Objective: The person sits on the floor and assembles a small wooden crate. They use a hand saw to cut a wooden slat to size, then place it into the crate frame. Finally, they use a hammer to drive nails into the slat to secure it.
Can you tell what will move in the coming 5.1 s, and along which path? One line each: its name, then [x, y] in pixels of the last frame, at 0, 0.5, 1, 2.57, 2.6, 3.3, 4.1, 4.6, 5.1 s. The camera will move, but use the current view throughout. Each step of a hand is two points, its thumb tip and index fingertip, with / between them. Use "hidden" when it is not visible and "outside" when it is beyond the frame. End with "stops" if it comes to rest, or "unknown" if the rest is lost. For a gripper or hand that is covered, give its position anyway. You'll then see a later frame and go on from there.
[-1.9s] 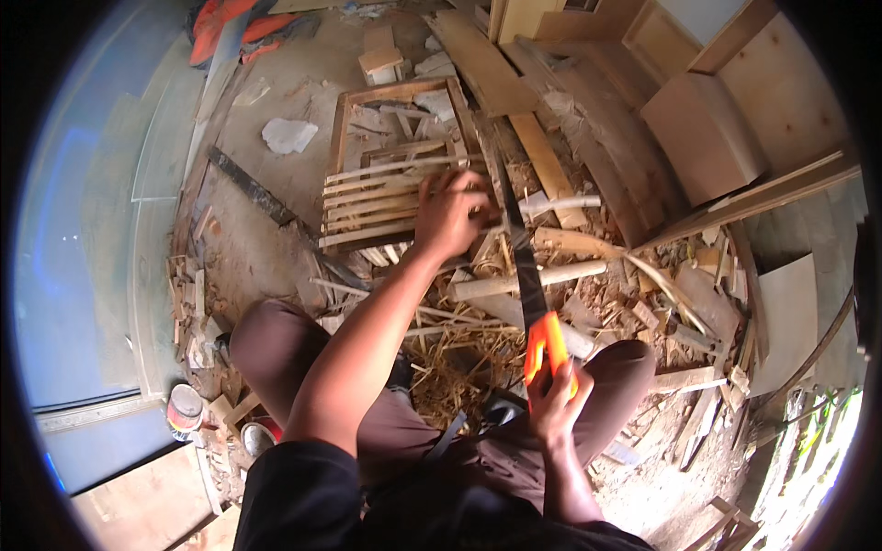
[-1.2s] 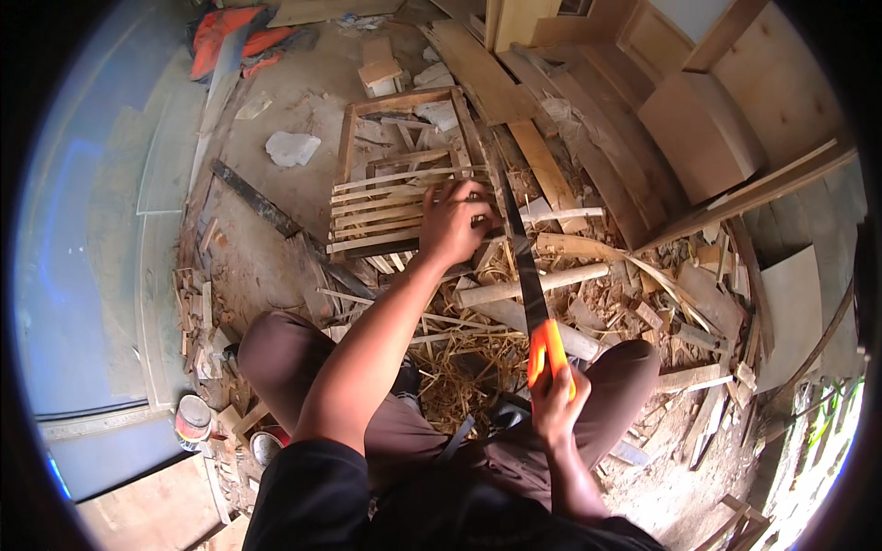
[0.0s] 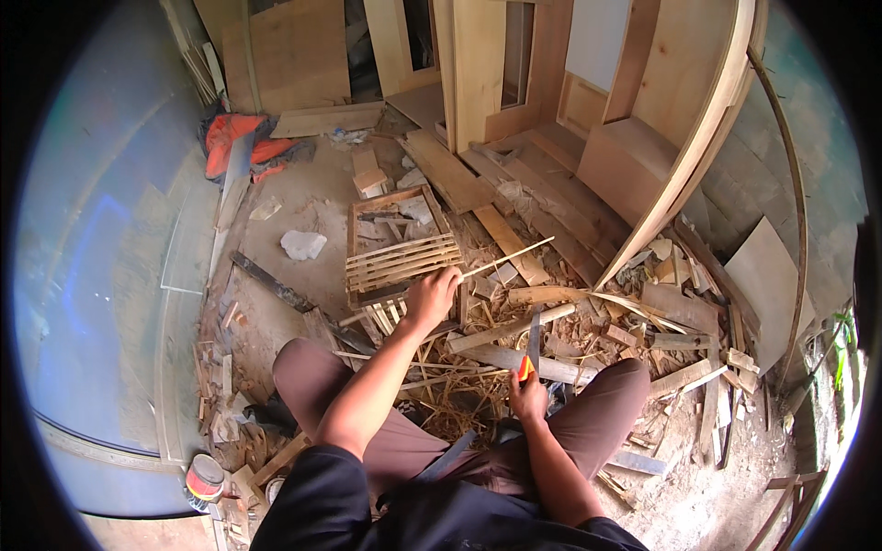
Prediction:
hand saw with orange handle: [532, 351] [528, 375] stops
long thin wooden slat: [431, 285] [458, 326] [483, 352] [473, 358] [473, 356] [467, 366] [454, 346] [419, 290] [388, 307]
short wooden slat piece: hidden hidden [609, 360] [608, 404] [608, 403] [604, 363] [597, 367] [609, 350] hidden
left hand: [459, 281]/[456, 279] [499, 328]/[507, 313] [545, 364]/[537, 358] [549, 363]/[539, 356] [548, 362]/[539, 355] [555, 364]/[545, 365] [534, 342]/[525, 339] [450, 268]/[442, 248] [304, 267]/[313, 250]
right hand: [511, 372]/[528, 376] [548, 347]/[533, 336] [577, 360]/[569, 355] [565, 369]/[570, 362] [565, 369]/[570, 362] [585, 361]/[576, 353] [556, 348]/[558, 348] [582, 342]/[582, 331] [487, 369]/[482, 351]

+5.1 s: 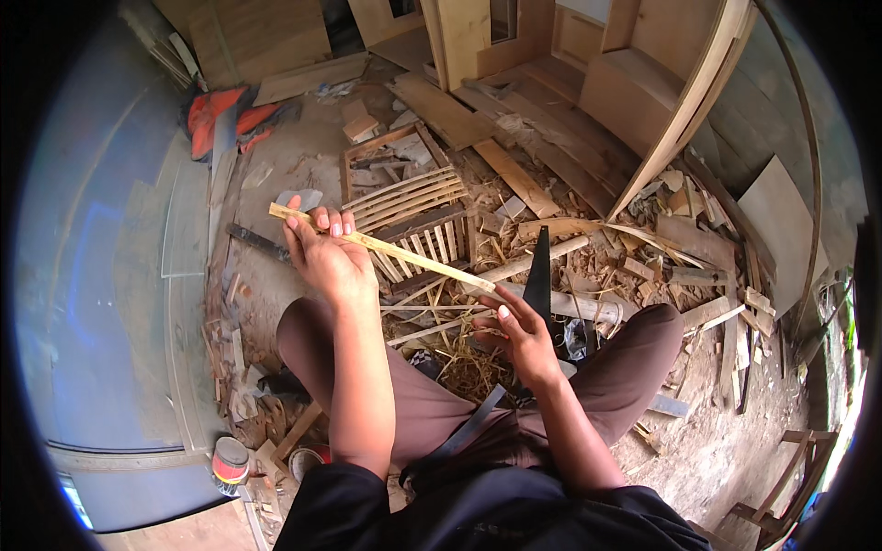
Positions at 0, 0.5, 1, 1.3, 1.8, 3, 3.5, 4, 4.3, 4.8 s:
long thin wooden slat: [386, 248] [426, 231] [473, 224] [532, 139] [521, 149] [580, 150] [678, 196] [738, 233] [672, 217] [582, 184]
slatted wooden crate frame: [405, 204] [405, 204] [405, 204] [405, 204] [403, 204] [379, 233] [408, 276] [459, 269] [477, 276] [468, 282]
left hand: [288, 218]/[296, 198] [317, 192]/[333, 181] [361, 215]/[363, 197] [352, 165]/[346, 156] [396, 221]/[382, 198] [353, 208]/[351, 233] [389, 238]/[382, 261] [446, 233]/[432, 258] [469, 244]/[449, 265] [436, 293]/[427, 269]
right hand: [501, 307]/[493, 289] [540, 285]/[529, 280] [602, 247]/[595, 248] [627, 185]/[628, 191] [580, 188]/[582, 193] [652, 245]/[649, 252] [724, 288]/[719, 294] [754, 331]/[749, 333] [703, 287]/[701, 295] [646, 245]/[644, 257]

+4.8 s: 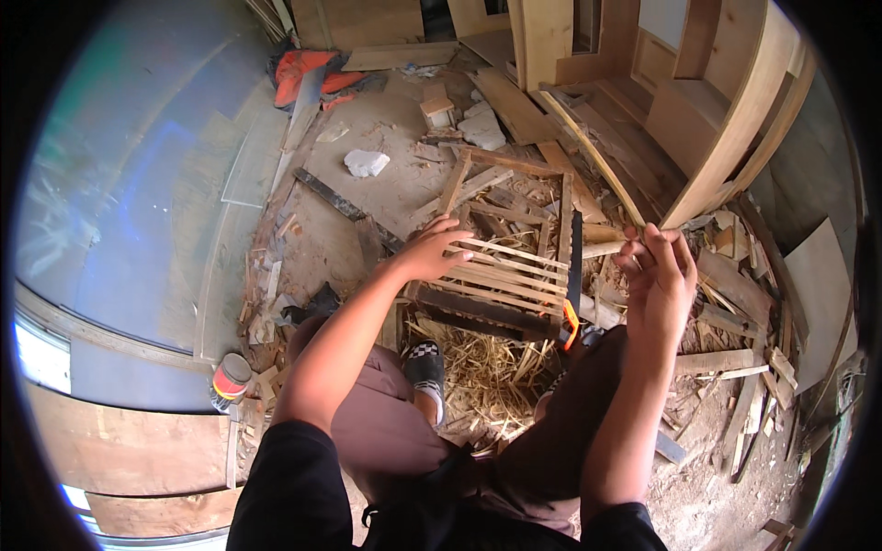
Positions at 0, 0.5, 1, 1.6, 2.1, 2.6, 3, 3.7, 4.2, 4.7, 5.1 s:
long thin wooden slat: [598, 158] [633, 131] [532, 86] [488, 249] [489, 265] [496, 266] [497, 265] [491, 266] [488, 265] [490, 265] [511, 237]
left hand: [468, 255]/[467, 234] [464, 255]/[449, 241] [456, 297]/[431, 270] [409, 245]/[422, 247] [427, 266]/[428, 260] [423, 263]/[423, 259] [422, 262]/[421, 259] [413, 259]/[415, 254] [410, 258]/[412, 255] [415, 259]/[416, 252] [454, 162]/[455, 156]
right hand: [654, 226]/[652, 240] [646, 223]/[650, 205] [589, 194]/[575, 179] [569, 249]/[575, 251] [559, 265]/[567, 262] [580, 266]/[578, 261] [579, 267]/[577, 266] [577, 266]/[574, 265] [574, 265]/[572, 261] [573, 262]/[573, 259] [498, 219]/[493, 215]

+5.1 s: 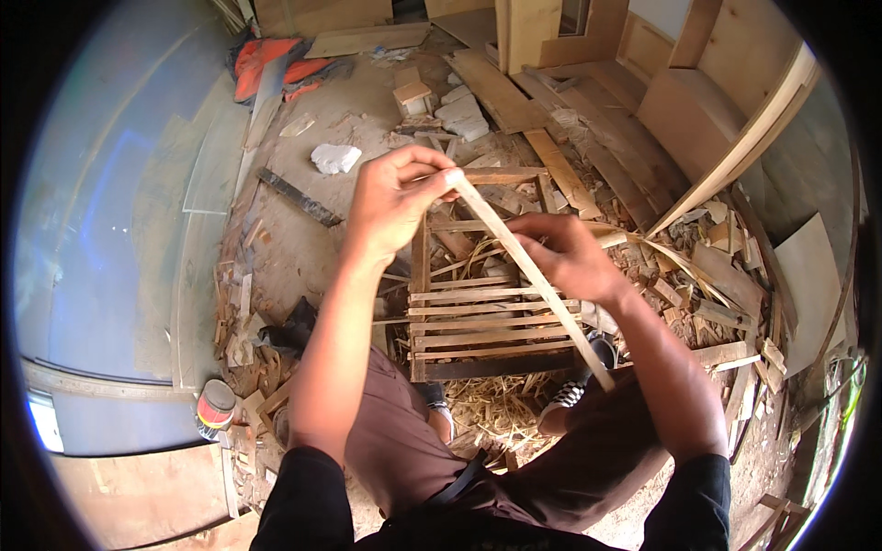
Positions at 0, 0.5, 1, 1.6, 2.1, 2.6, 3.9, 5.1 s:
long thin wooden slat: [532, 271] [580, 268] [497, 262] [493, 283] [491, 284] [493, 285] [492, 284] [482, 294]
left hand: [456, 175]/[456, 166] [477, 161]/[477, 155] [406, 264]/[406, 257] [405, 283]/[404, 281] [404, 284]/[404, 277] [404, 287]/[405, 283] [403, 286]/[404, 283] [569, 292]/[559, 289]
right hand: [510, 244]/[501, 235] [565, 185]/[519, 213] [591, 265]/[587, 268] [580, 277]/[575, 276] [584, 279]/[581, 277] [584, 281]/[582, 279] [575, 281]/[580, 280] [583, 294]/[584, 291]

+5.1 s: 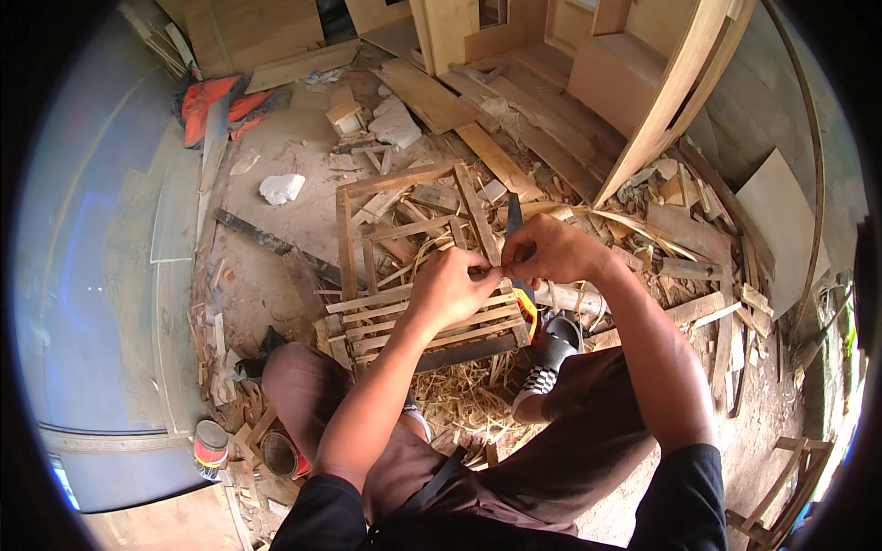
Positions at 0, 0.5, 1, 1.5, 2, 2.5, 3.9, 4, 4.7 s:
hand saw with orange handle: [518, 270] [518, 270] [518, 270] [518, 270] [521, 272] [522, 280] [549, 372] [544, 374] [546, 367]
long thin wooden slat: [408, 292] [414, 296] [401, 301] [404, 312] [407, 317] [430, 346] [446, 356] stops
left hand: [496, 275]/[487, 274] [508, 280]/[497, 278] [485, 278]/[478, 277] [485, 286]/[479, 291] [490, 299]/[481, 294] [510, 323]/[504, 319] [518, 338]/[514, 337] stops
right hand: [508, 273]/[511, 271] [517, 275]/[521, 275] [561, 253]/[556, 252] [578, 281]/[572, 280] [522, 325]/[525, 311] [508, 335]/[522, 319] [562, 463]/[561, 458] [559, 465]/[559, 456] [581, 467]/[567, 470]

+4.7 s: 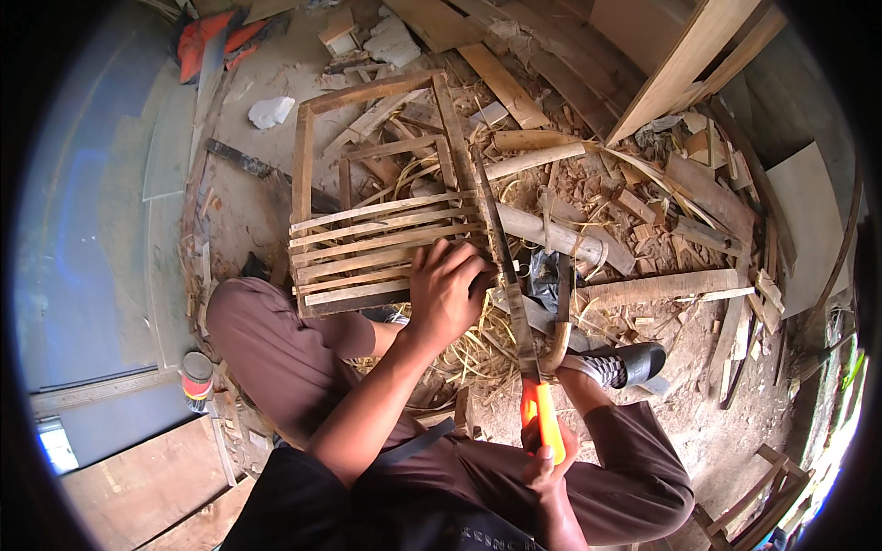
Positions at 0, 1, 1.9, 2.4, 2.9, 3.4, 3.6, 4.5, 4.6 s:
hand saw with orange handle: [518, 317] [515, 325] [521, 369] [515, 326] [515, 287] [532, 325] [554, 345] [523, 344] [523, 345]
left hand: [484, 277]/[482, 271] [483, 279]/[485, 278] [478, 285]/[482, 282] [478, 283]/[481, 282] [481, 285]/[487, 281] [482, 265]/[486, 258] [484, 266]/[491, 261] [492, 271]/[499, 230] [492, 272]/[496, 227]
right hand: [541, 446]/[530, 440] [531, 452]/[525, 447] [533, 486]/[525, 467] [534, 452]/[520, 451] [528, 425]/[515, 426] [538, 454]/[529, 443] [552, 473]/[534, 460] [536, 470]/[527, 466] [538, 474]/[528, 470]

